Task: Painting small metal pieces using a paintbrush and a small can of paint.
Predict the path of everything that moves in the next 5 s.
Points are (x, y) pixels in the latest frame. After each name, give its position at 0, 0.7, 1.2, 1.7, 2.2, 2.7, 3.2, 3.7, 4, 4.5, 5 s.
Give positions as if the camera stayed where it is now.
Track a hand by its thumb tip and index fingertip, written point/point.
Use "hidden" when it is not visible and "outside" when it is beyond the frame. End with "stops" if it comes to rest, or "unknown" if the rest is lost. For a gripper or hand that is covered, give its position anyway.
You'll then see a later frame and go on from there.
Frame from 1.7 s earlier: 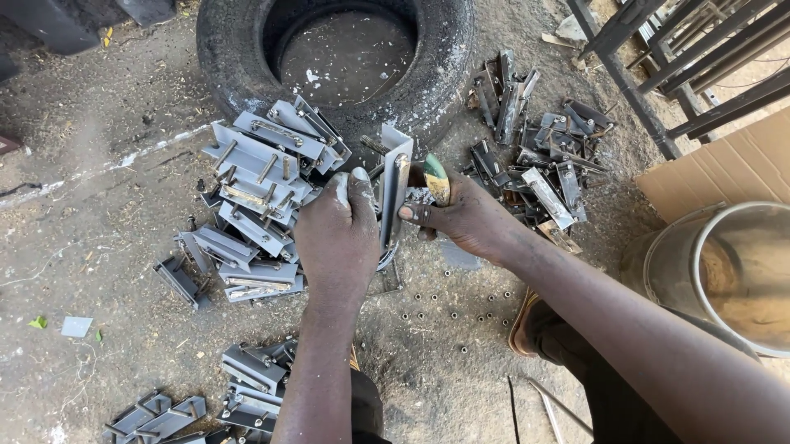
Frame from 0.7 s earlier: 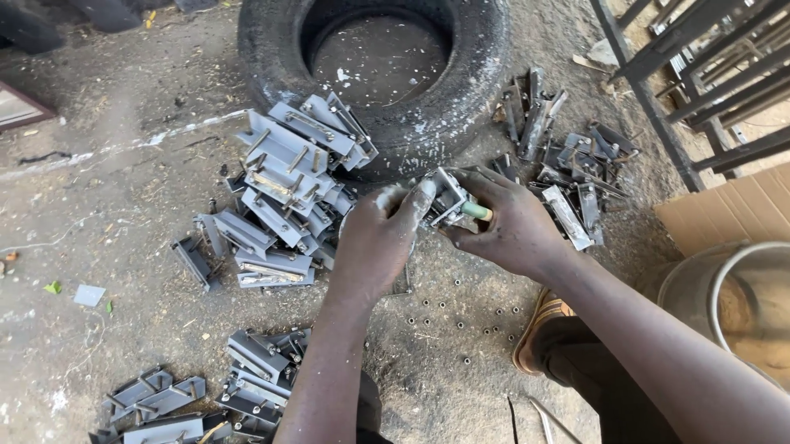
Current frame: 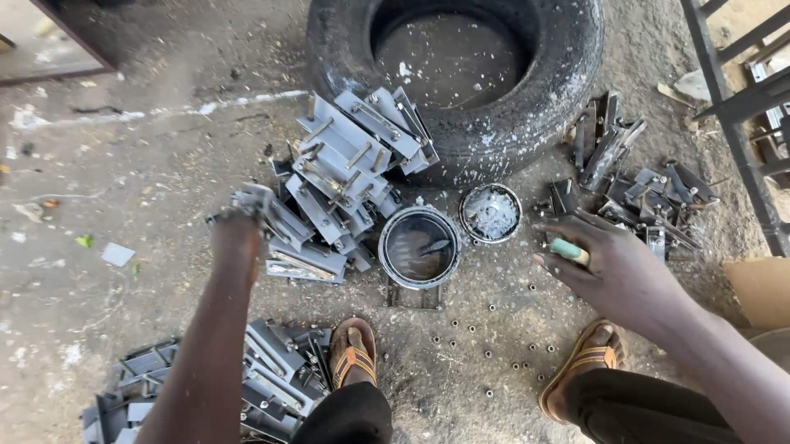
green-handled paintbrush: (571, 253) (730, 204) (647, 261) (735, 266) (660, 262) (583, 247) (611, 247) (622, 236) (621, 242) (595, 279) (597, 292)
metal bracket assembly with bolts and nuts: (638, 262) (638, 262) (633, 243) (668, 244) (491, 282) (476, 249) (484, 250) (494, 262) (492, 265) (499, 270) (500, 274)
left hand: (234, 223)/(248, 222) (374, 311)/(365, 318) (573, 314)/(562, 310) (599, 290)/(576, 288) (516, 284)/(512, 275) (495, 237)/(463, 210) (500, 243)/(479, 209) (510, 239)/(501, 225) (506, 225)/(501, 230) (498, 220)/(497, 229) (505, 216)/(515, 239)
right hand: (539, 262)/(536, 225) (672, 202)/(671, 206) (618, 266)/(649, 260) (696, 269)/(682, 274) (625, 236)/(609, 237) (565, 266)/(536, 215) (607, 274)/(561, 219) (615, 261)/(580, 220) (614, 261)/(572, 213) (559, 230)/(548, 231) (559, 240)/(534, 226)

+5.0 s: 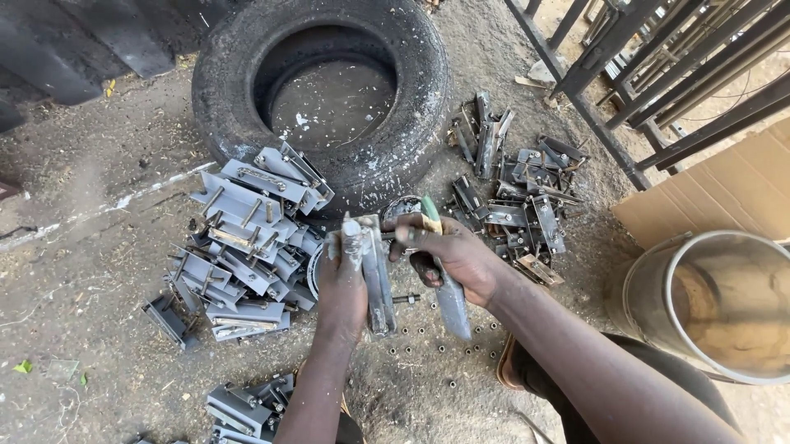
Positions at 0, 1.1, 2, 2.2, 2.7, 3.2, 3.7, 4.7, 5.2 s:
green-handled paintbrush: (443, 266) (399, 301) (397, 294) (403, 291) (424, 315) (418, 313) (422, 313) (422, 317) (435, 219)
metal bracket assembly with bolts and nuts: (375, 275) (322, 273) (313, 271) (327, 273) (308, 263) (330, 261) (333, 263) (331, 266) (361, 267)
left hand: (354, 229)/(378, 244) (283, 223)/(314, 235) (257, 216)/(299, 226) (282, 222)/(314, 235) (290, 224)/(302, 228) (290, 213)/(317, 219) (289, 210)/(328, 214) (287, 209)/(333, 211) (335, 220)/(365, 228)
right hand: (397, 236)/(389, 229) (396, 306)/(366, 287) (404, 300)/(386, 298) (386, 292)/(372, 289) (379, 288)/(374, 275) (379, 270)/(375, 282) (382, 271)/(377, 284) (385, 285)/(368, 282) (418, 226)/(403, 213)

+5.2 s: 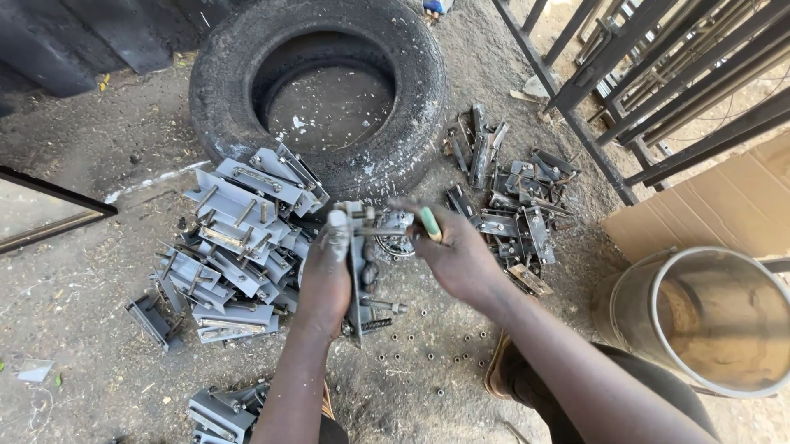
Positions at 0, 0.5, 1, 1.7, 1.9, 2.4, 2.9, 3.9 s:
green-handled paintbrush: (431, 226) (437, 218) (438, 220) (442, 211) (438, 217) (455, 242) (452, 244) (439, 230)
metal bracket assembly with bolts and nuts: (355, 271) (382, 270) (381, 269) (372, 262) (382, 275) (377, 275) (374, 269) (365, 258)
left hand: (332, 223)/(361, 232) (386, 246)/(365, 235) (387, 257)/(364, 232) (387, 234)/(361, 219) (380, 248)/(359, 236) (379, 234)/(389, 234) (371, 220)/(365, 224) (359, 221)/(350, 204)
right hand: (414, 232)/(399, 219) (429, 245)/(411, 222) (429, 240)/(406, 216) (426, 230)/(413, 227) (421, 231)/(417, 235) (406, 242)/(414, 229) (414, 215)/(420, 230) (395, 209)/(398, 200)

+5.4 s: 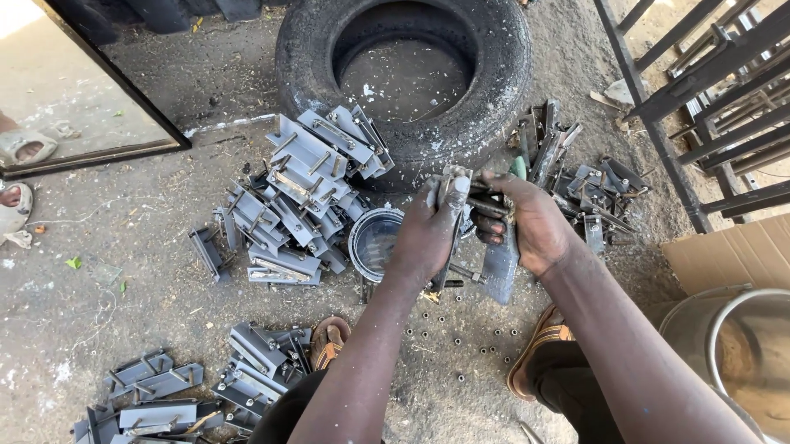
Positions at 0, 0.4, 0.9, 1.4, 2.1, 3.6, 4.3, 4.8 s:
green-handled paintbrush: (507, 232) (508, 226) (536, 215) (494, 256) (489, 257) (470, 234) (459, 226) (454, 232)
metal bracket assembly with bolts and nuts: (449, 229) (445, 230) (424, 223) (433, 223) (441, 222) (395, 185) (393, 182) (386, 182)
left hand: (465, 180)/(456, 181) (448, 178)/(457, 193) (397, 175)/(424, 180) (398, 199)/(415, 204) (412, 179)/(456, 184) (434, 176)/(369, 183) (417, 199)/(370, 191) (412, 196)/(366, 191)
right hand: (486, 184)/(478, 177) (498, 178)/(487, 182) (506, 172)/(500, 171) (449, 226)/(454, 240) (453, 214)/(463, 226) (469, 237)/(454, 221) (457, 231)/(442, 219) (453, 236)/(439, 221)

